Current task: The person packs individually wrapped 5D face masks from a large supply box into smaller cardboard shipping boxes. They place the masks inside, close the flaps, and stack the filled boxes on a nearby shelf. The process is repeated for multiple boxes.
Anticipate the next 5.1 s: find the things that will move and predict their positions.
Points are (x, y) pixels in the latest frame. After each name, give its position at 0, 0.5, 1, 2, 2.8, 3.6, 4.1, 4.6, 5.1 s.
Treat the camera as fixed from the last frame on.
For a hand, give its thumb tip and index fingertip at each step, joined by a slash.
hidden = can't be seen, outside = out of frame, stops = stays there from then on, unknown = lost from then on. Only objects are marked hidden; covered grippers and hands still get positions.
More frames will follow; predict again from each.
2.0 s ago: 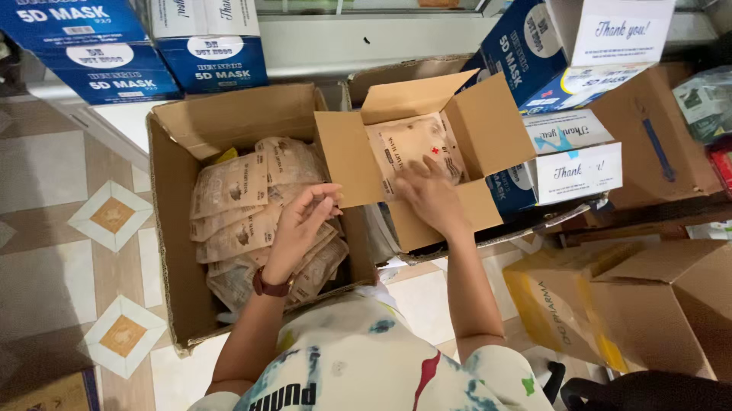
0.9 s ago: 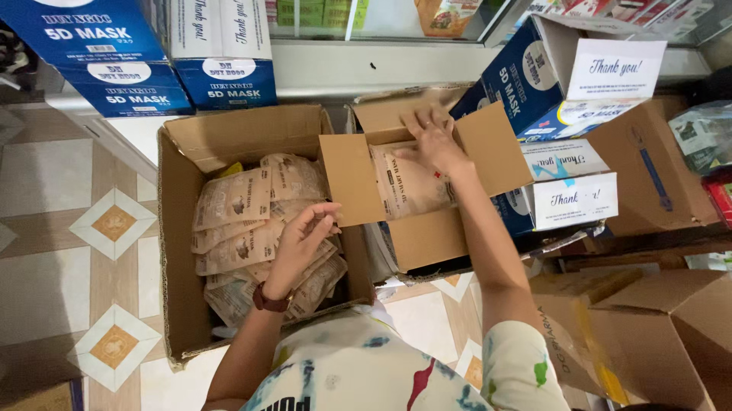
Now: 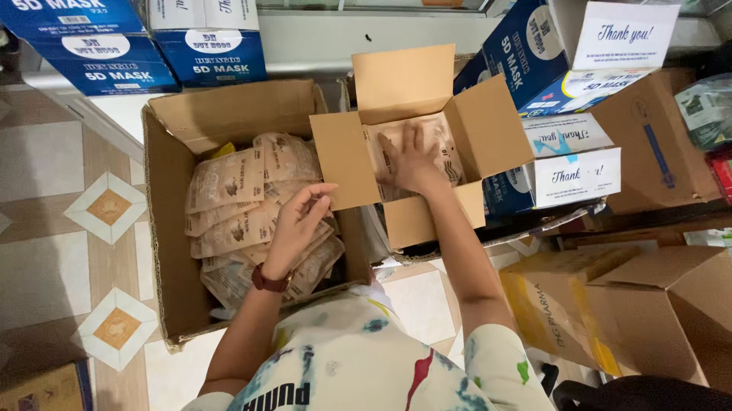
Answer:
blue and white 5D mask box: (419, 154) (409, 159) (396, 158) (399, 162) (448, 155) stops
beige 5D mask packet: (226, 179) (226, 179) (225, 189) (239, 161) (344, 159) (361, 173) (387, 205) (413, 138) (407, 148)
left hand: (326, 201)/(334, 190) (273, 184)/(276, 174) (274, 205)/(252, 187) (211, 166)/(206, 158) (277, 176)/(285, 162) (325, 183)/(322, 158) (328, 175)/(327, 144) (322, 182)/(334, 163) (322, 182)/(334, 170)
right hand: (377, 180)/(382, 135) (396, 186)/(400, 173) (393, 195)/(391, 191) (398, 193)/(396, 189) (396, 213)/(385, 205) (440, 198)/(439, 180) (419, 214)/(422, 196) (455, 171)/(445, 144) (427, 171)/(418, 150)

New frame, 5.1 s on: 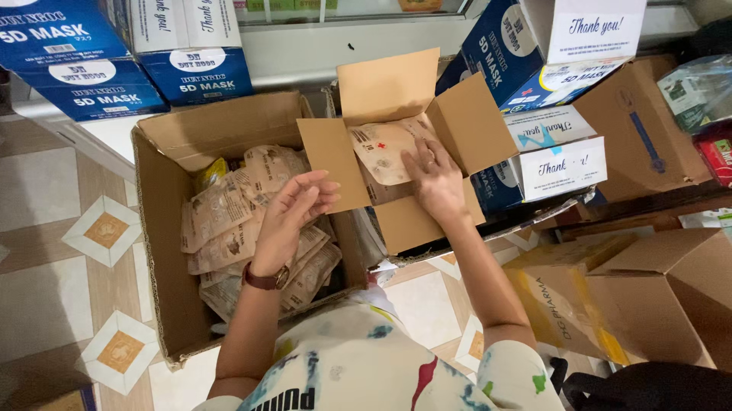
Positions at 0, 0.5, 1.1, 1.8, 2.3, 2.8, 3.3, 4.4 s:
blue and white 5D mask box: (403, 158) (403, 158) (403, 158) (344, 167) (366, 164) (384, 164) (401, 158) (409, 148)
beige 5D mask packet: (395, 150) (397, 152) (405, 154) (421, 151) stops
beige 5D mask packet: (218, 210) (218, 210) (218, 210) (226, 211) (217, 204) (246, 188) (261, 177) (363, 184)
left hand: (312, 189)/(324, 176) (311, 189)/(323, 178) (295, 186)/(305, 174) (253, 226)/(231, 208) (244, 215)/(228, 208) (203, 195)/(211, 200) (214, 195)/(230, 183) (324, 220)/(321, 183)
right hand: (417, 171)/(406, 151) (390, 197)/(397, 190) (378, 193)/(381, 170) (374, 200)/(370, 191) (373, 199)/(369, 191) (374, 201)/(370, 192) (376, 199)/(374, 187) (424, 209)/(410, 191)

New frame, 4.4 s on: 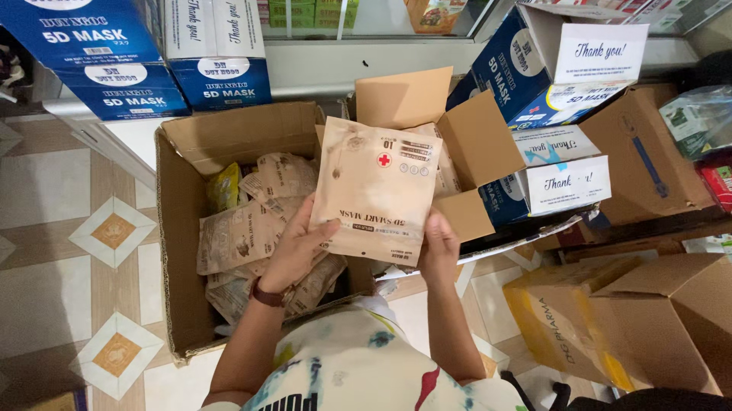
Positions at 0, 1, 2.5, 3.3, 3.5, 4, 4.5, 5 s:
beige 5D mask packet: (375, 191) (413, 163) (415, 163) (434, 167) stops
beige 5D mask packet: (238, 236) (238, 236) (238, 236) (234, 240) (235, 240) (231, 239) (237, 208) (275, 224)
left hand: (336, 223)/(334, 188) (301, 193)/(311, 180) (278, 191)/(282, 182) (290, 246)/(258, 217) (285, 243)/(258, 214) (248, 225)/(247, 225) (220, 203)/(221, 203) (218, 207)/(227, 209)
right hand: (432, 218)/(419, 201) (438, 182)/(424, 156) (390, 190)/(396, 165) (395, 196)/(397, 185) (396, 195)/(397, 185) (399, 195)/(400, 185) (399, 194)/(400, 186) (401, 203)/(403, 185)

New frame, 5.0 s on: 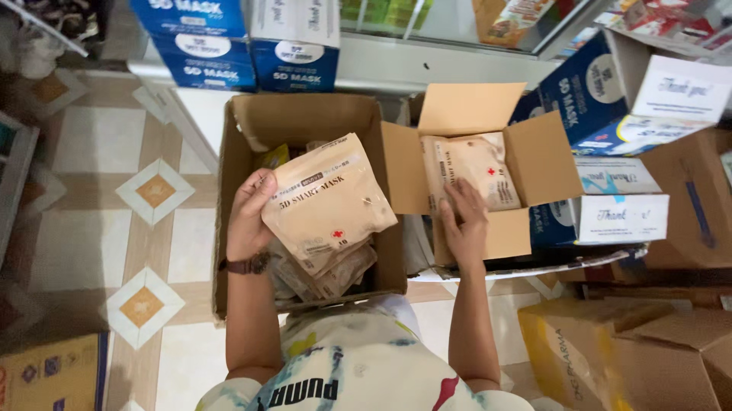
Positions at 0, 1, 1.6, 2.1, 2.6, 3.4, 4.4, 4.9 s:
blue and white 5D mask box: (478, 169) (478, 169) (478, 169) (478, 169) (478, 169) (478, 169) (457, 171) (454, 171)
beige 5D mask packet: (327, 202) (450, 158) (478, 148) (466, 168) (471, 167) (468, 167) hidden hidden
left hand: (269, 177)/(276, 181) (401, 177)/(400, 156) (444, 123)/(450, 115) (434, 137)/(434, 126) (482, 196)/(486, 165) (468, 193)/(468, 148) (415, 255)/(442, 191) (434, 208)/(427, 160)
right hand: (443, 203)/(448, 185) (455, 214)/(456, 197) (522, 218)/(517, 208) (516, 220)/(510, 212) (512, 218)/(506, 208) (556, 209)/(588, 199) (499, 196)/(498, 182) (554, 185)/(511, 169)

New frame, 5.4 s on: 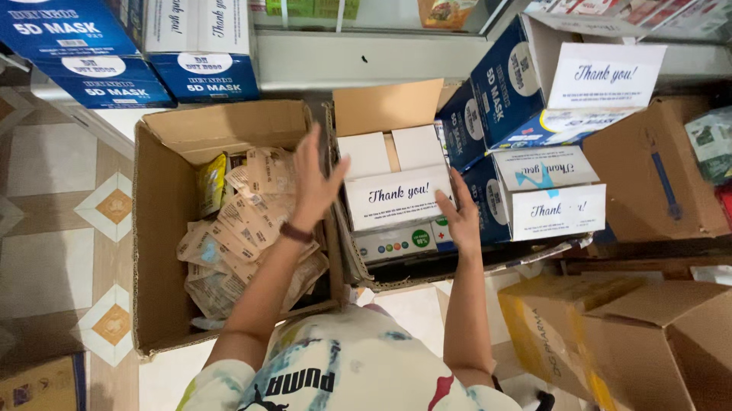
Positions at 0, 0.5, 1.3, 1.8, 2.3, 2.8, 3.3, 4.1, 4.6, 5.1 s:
blue and white 5D mask box: (396, 177) (391, 175) (392, 169) (477, 159) (597, 156) (586, 160) (581, 171) stops
blue and white 5D mask box: (200, 50) (200, 50) (200, 50) (200, 50) (200, 50) (200, 50) (200, 50) (200, 50) (201, 39) (196, 34)
left hand: (349, 159)/(315, 123) (350, 167)/(348, 151) (357, 175)/(353, 147) (408, 181)/(418, 146) (571, 182)/(585, 141) (527, 224)/(505, 181) (521, 220)/(502, 180) (269, 173)/(262, 157) (228, 181)/(229, 167) (232, 185)/(233, 173)
right hand: (438, 193)/(450, 171) (439, 193)/(442, 185) (429, 195)/(436, 186) (533, 218)/(556, 196) (685, 184)/(661, 187) (684, 208)/(647, 188) (626, 213)/(630, 207) (327, 167)/(314, 155) (236, 61)/(243, 31) (235, 59)/(246, 50)

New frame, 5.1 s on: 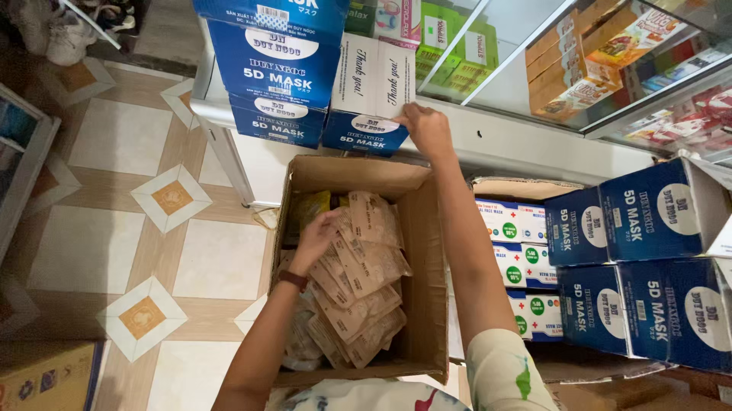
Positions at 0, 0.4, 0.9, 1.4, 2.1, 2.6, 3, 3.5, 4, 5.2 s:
blue and white 5D mask box: (371, 91) (374, 93) (407, 73) (583, 214) (540, 278) (515, 248) (520, 246) (520, 248) (529, 258) (499, 243)
left hand: (337, 225)/(340, 213) (336, 225)/(340, 214) (352, 215)/(350, 194) (490, 252)/(464, 188) (513, 229)/(494, 210) (476, 171)/(446, 184) (478, 166)/(453, 154) (521, 239)/(509, 232) (487, 223)/(474, 221) (478, 200)/(474, 176)
right hand: (393, 120)/(404, 114) (416, 117)/(421, 93) (450, 110)/(446, 124) (555, 297)/(547, 287) (511, 336)/(504, 318) (508, 328)/(509, 314) (498, 324)/(579, 327) (509, 283)/(517, 272) (575, 274)/(609, 261) (564, 275)/(550, 259)

